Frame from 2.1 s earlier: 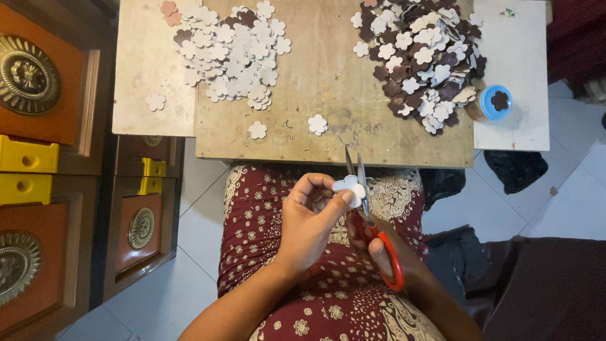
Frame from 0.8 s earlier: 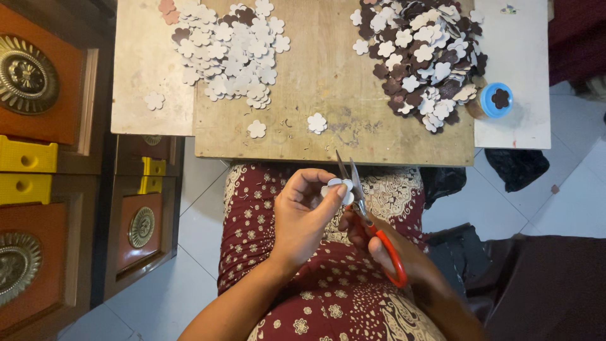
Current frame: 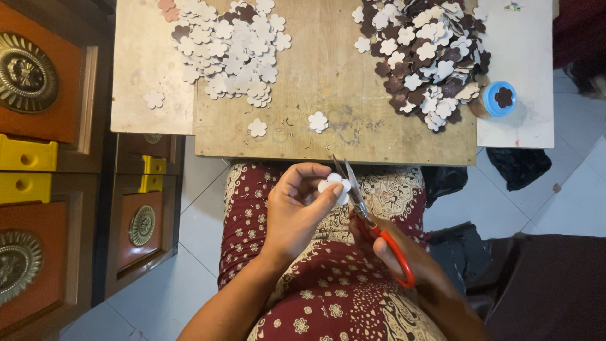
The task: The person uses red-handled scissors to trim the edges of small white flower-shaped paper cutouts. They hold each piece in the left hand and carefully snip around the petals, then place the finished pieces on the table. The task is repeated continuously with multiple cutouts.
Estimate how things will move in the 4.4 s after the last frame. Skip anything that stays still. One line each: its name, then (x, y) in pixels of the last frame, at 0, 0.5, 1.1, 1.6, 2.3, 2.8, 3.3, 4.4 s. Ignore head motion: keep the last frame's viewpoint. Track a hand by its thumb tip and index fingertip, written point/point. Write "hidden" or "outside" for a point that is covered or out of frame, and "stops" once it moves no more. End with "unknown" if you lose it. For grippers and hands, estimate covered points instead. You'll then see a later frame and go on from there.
white paper flower cutout: (335, 188) (333, 186) (336, 176) (339, 178) (335, 178) (335, 178) (338, 178) (356, 187)
left hand: (337, 188)/(328, 172) (332, 188)/(323, 169) (338, 184)/(325, 162) (342, 187)/(331, 166) (334, 186)/(322, 164) (327, 182)/(315, 158) (330, 177)/(318, 155) (355, 191)/(345, 180)
right hand: (382, 242)/(354, 222) (386, 245)/(365, 247) (380, 244)/(365, 241) (379, 239)/(353, 223) (384, 245)/(366, 241) (384, 249)/(370, 250) (382, 248)/(368, 247) (383, 236)/(351, 230)

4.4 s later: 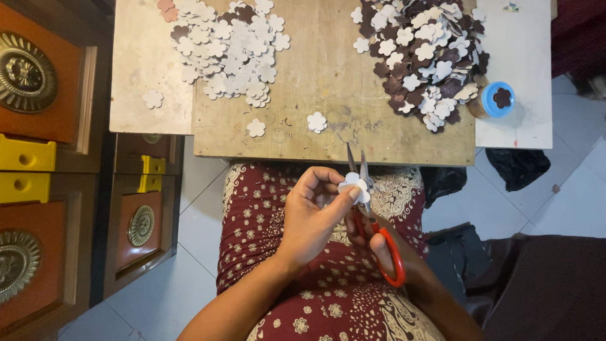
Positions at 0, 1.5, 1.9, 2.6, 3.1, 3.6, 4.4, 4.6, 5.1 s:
white paper flower cutout: (354, 188) (331, 182) (339, 189) (337, 188) (338, 188) (337, 188) (332, 184) (330, 182) (332, 178)
left hand: (354, 191)/(344, 180) (334, 183)/(329, 165) (346, 190)/(336, 169) (344, 189)/(335, 170) (344, 189)/(336, 169) (344, 191)/(335, 169) (335, 188)/(327, 166) (332, 186)/(322, 165) (339, 184)/(327, 163)
right hand: (381, 237)/(350, 230) (375, 242)/(360, 240) (376, 238)/(346, 223) (375, 239)/(345, 216) (376, 239)/(347, 218) (378, 242)/(352, 233) (383, 247)/(363, 244) (381, 245)/(369, 248) (373, 239)/(355, 236)

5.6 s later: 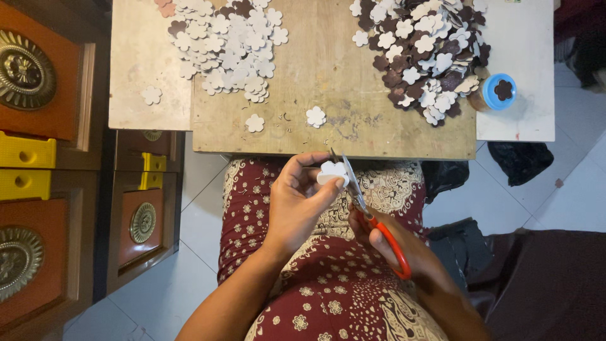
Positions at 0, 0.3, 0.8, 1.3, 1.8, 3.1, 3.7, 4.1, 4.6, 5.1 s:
white paper flower cutout: (333, 174) (331, 174) (331, 173) (333, 173) (344, 177) (353, 184) (348, 186) (340, 187) (330, 184) (333, 175)
left hand: (339, 182)/(328, 158) (334, 181)/(324, 156) (327, 179)/(315, 153) (324, 172)/(309, 145) (340, 180)/(334, 166) (352, 186)/(347, 173) (343, 187)/(337, 167) (335, 185)/(329, 165) (325, 179)/(318, 157) (340, 179)/(327, 155)
right hand: (377, 235)/(352, 225) (379, 237)/(358, 232) (376, 241)/(364, 241) (374, 238)/(369, 244) (381, 229)/(347, 223) (383, 231)/(348, 218) (384, 236)/(357, 231) (382, 239)/(359, 218) (382, 241)/(371, 245) (370, 231)/(346, 213)

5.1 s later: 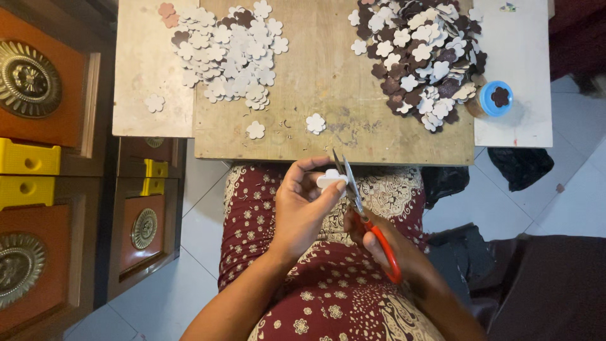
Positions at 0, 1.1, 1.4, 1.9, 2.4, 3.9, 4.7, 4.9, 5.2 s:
white paper flower cutout: (332, 181) (328, 179) (327, 179) (327, 179) (327, 180) (346, 189) (338, 192) (334, 191) (330, 185)
left hand: (339, 185)/(327, 162) (330, 186)/(317, 159) (326, 185)/(314, 158) (322, 182)/(308, 155) (319, 180)/(306, 155) (344, 185)/(339, 177) (336, 186)/(334, 174) (333, 186)/(327, 169) (332, 183)/(321, 159)
right hand: (370, 237)/(346, 219) (375, 242)/(359, 240) (377, 244)/(367, 247) (378, 246)/(370, 249) (377, 245)/(372, 250) (375, 237)/(346, 217) (377, 241)/(358, 237) (376, 243)/(360, 240) (373, 241)/(364, 242)

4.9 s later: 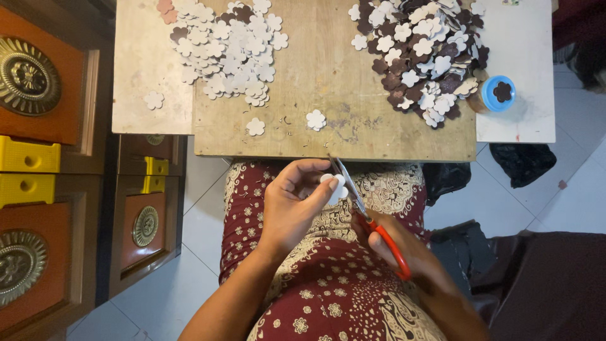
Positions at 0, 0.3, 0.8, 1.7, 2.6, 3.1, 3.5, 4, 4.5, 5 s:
white paper flower cutout: (334, 188) (331, 182) (332, 184) (327, 180) (329, 179) (328, 178) (329, 178) (347, 179) (347, 181) (343, 182)
left hand: (333, 182)/(328, 166) (332, 179)/(322, 156) (341, 185)/(328, 160) (330, 183)/(317, 156) (332, 182)/(317, 154) (326, 180)/(308, 152) (324, 179)/(308, 149) (340, 178)/(339, 170) (342, 181)/(339, 176) (337, 181)/(335, 175)
right hand: (377, 240)/(361, 237) (374, 238)/(365, 239) (371, 236)/(347, 212) (377, 241)/(362, 238) (372, 238)/(356, 232) (373, 239)/(367, 243) (375, 240)/(368, 244) (375, 225)/(342, 222) (373, 230)/(348, 216) (375, 233)/(360, 230)

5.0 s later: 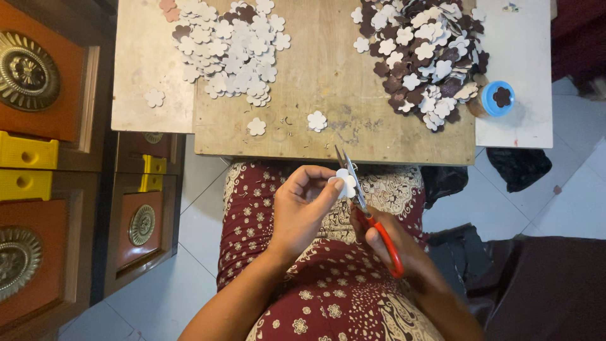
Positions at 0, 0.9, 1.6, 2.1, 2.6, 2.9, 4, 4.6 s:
red-handled scissors: (368, 217) (371, 213) (366, 202) (363, 192) (359, 208) (360, 213) (363, 215) (364, 217)
white paper flower cutout: (344, 184) (318, 159) (302, 34) stops
white paper flower cutout: (317, 121) (317, 121) (319, 117) (324, 129) (327, 170) stops
left hand: (337, 182)/(335, 177) (309, 159)/(308, 154) (326, 116)/(322, 109) (316, 124)/(312, 116) (328, 175)/(321, 160) (329, 178)/(320, 162) (330, 180)/(323, 163) (332, 175)/(319, 151)
right hand: (374, 235)/(358, 232) (372, 224)/(370, 231) (361, 211)/(357, 210) (357, 199)/(341, 195) (361, 222)/(331, 212) (360, 230)/(337, 213) (365, 236)/(354, 229) (368, 236)/(356, 231)

